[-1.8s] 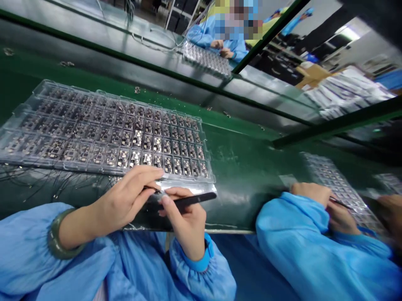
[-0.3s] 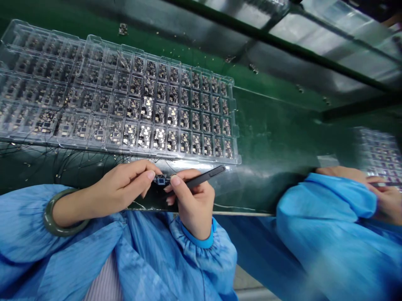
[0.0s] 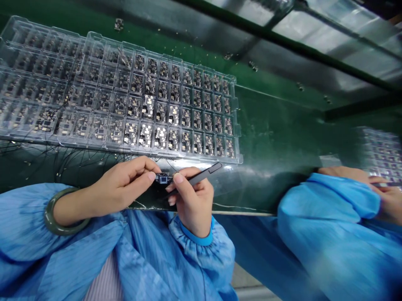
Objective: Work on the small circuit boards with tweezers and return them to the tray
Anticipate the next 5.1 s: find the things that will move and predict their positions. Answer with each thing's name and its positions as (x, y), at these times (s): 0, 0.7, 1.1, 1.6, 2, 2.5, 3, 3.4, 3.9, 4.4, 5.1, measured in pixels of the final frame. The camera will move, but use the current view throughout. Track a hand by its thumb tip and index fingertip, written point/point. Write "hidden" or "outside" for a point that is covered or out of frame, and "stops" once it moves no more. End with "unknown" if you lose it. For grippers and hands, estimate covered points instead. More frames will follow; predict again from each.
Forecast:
black tweezers: (197, 179) (225, 185) (207, 169) (201, 167) (201, 169) (201, 169) (206, 176) (211, 192) (240, 200) (186, 186) (189, 191)
small circuit board with wire: (164, 179) (170, 188) (164, 190) (162, 188) (162, 188) (162, 187) (160, 187) (161, 187) (165, 184) (159, 180) (160, 183)
left hand: (154, 173)/(157, 177) (156, 178)/(153, 185) (156, 181)/(154, 187) (156, 181)/(153, 186) (155, 180)/(153, 186) (155, 180)/(152, 186) (156, 180)/(152, 186) (155, 180)/(152, 185) (154, 175)/(152, 181) (154, 172)/(152, 177) (154, 177)/(161, 173)
right hand: (174, 173)/(174, 178) (205, 175)/(206, 163) (177, 164)/(184, 155) (175, 161)/(181, 155) (176, 163)/(181, 154) (179, 164)/(184, 155) (174, 170)/(184, 160) (172, 178)/(183, 167) (228, 184)/(206, 185) (164, 179)/(163, 183) (166, 183)/(166, 187)

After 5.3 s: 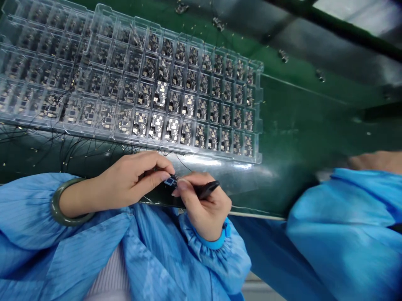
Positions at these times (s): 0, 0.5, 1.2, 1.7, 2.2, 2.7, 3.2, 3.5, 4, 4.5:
black tweezers: (201, 191) (205, 202) (187, 246) (252, 195) (248, 196) (248, 203) (236, 192) (233, 189) (257, 213) (228, 186)
small circuit board with wire: (171, 181) (176, 180) (176, 190) (181, 178) (178, 176) (182, 182) (182, 185) (182, 186) (178, 180) (174, 177)
left hand: (163, 172)/(170, 176) (166, 178)/(172, 174) (165, 183)/(170, 187) (163, 172)/(171, 166) (162, 173)/(171, 177) (159, 188)/(167, 192) (157, 195)/(167, 199) (154, 194)/(167, 200) (167, 177)/(169, 178) (165, 174)/(167, 174)
right hand: (177, 182)/(176, 184) (179, 186)/(180, 181) (177, 200)/(176, 195) (257, 186)/(224, 178) (231, 183)/(228, 175) (223, 186)/(220, 183) (219, 177)/(214, 176) (216, 173)/(211, 173) (242, 195)/(230, 192) (212, 168)/(210, 170)

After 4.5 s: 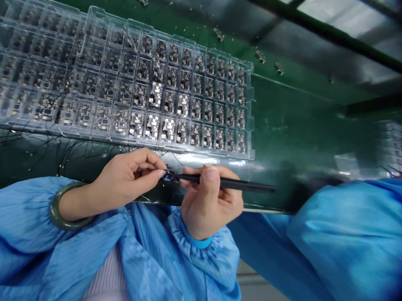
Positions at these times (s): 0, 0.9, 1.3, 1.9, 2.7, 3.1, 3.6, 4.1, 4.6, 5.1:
black tweezers: (223, 182) (222, 185) (232, 190) (247, 197) (187, 231) (177, 220) (186, 225) (185, 223) (202, 202) (203, 200)
small circuit board with wire: (171, 176) (171, 176) (171, 176) (175, 179) (172, 184) (166, 176) (170, 177) (169, 176) (170, 178) (169, 188)
left hand: (162, 173)/(164, 173) (163, 172)/(160, 172) (162, 172)/(160, 172) (161, 173)/(161, 171) (165, 179)/(168, 174) (159, 173)/(160, 171) (153, 181)/(174, 169) (155, 183)/(174, 170) (162, 181)/(171, 171) (162, 181)/(165, 180)

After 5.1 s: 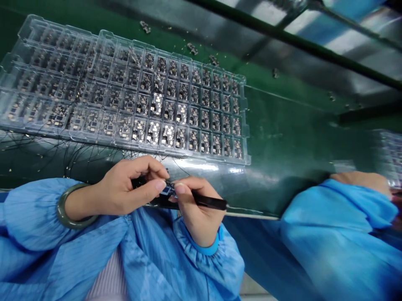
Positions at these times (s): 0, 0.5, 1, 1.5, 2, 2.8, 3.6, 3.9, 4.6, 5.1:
black tweezers: (201, 201) (195, 195) (158, 59) (132, 97) (130, 73) (130, 92) (203, 183) (197, 190) (202, 197) (217, 191)
small circuit board with wire: (169, 189) (169, 181) outside hidden hidden hidden hidden hidden hidden hidden
small circuit board with wire: hidden hidden hidden hidden hidden hidden (64, 117) (60, 120) (171, 181) (183, 179)
left hand: (163, 183)/(165, 182) (163, 176)/(160, 180) (165, 180)/(168, 176) (160, 185)/(164, 189) (161, 185)/(164, 189) (156, 179)/(159, 184) (65, 118)/(65, 109) (68, 120)/(68, 111) (163, 183)/(180, 160) (173, 176)/(174, 174)
right hand: (174, 186)/(173, 189) (172, 184)/(169, 178) (169, 44)/(153, 1) (131, 97)/(133, 83) (128, 72)/(129, 63) (138, 95)/(128, 82) (201, 178)/(185, 158) (193, 187)/(184, 174) (178, 184)/(176, 176) (194, 174)/(188, 174)

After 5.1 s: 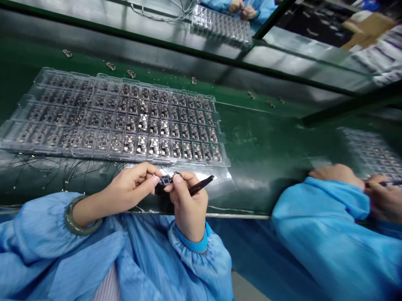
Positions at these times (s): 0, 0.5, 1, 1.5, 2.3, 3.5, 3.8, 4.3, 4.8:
black tweezers: (196, 187) (196, 189) (196, 189) (218, 190) (184, 178) stops
small circuit board with wire: (167, 180) (167, 179) (167, 178) (168, 203) (158, 214) stops
left hand: (158, 178)/(161, 177) (157, 178)/(159, 180) (156, 176)/(157, 179) (156, 191)/(154, 198) (150, 204)/(148, 211) stops
right hand: (175, 174)/(173, 177) (176, 174)/(173, 177) (174, 174)/(172, 176) (224, 181)/(201, 180) (166, 173)/(169, 175) stops

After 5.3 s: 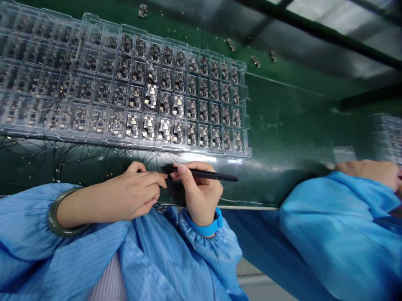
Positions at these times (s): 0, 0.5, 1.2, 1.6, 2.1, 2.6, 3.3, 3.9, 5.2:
black tweezers: (202, 174) (211, 176) (213, 186) (211, 183) (212, 187) (208, 184) (202, 181) (203, 181) (193, 187)
small circuit board with wire: (161, 207) (166, 207) (168, 198) (167, 194) (167, 193) (166, 192) (167, 193) (165, 191) (167, 186)
left hand: (154, 198)/(151, 203) (157, 196)/(154, 204) (158, 187)/(156, 194) (156, 186)/(157, 193) (156, 185)/(156, 190) (155, 183)/(155, 189) (157, 183)/(155, 188) (156, 183)/(155, 188) (159, 183)/(156, 185)
right hand: (179, 164)/(183, 166) (197, 164)/(199, 167) (190, 178)/(195, 177) (186, 176)/(192, 174) (188, 177)/(193, 177) (188, 176)/(192, 175) (191, 172)/(191, 175) (186, 172)/(187, 173) (171, 181)/(170, 184)

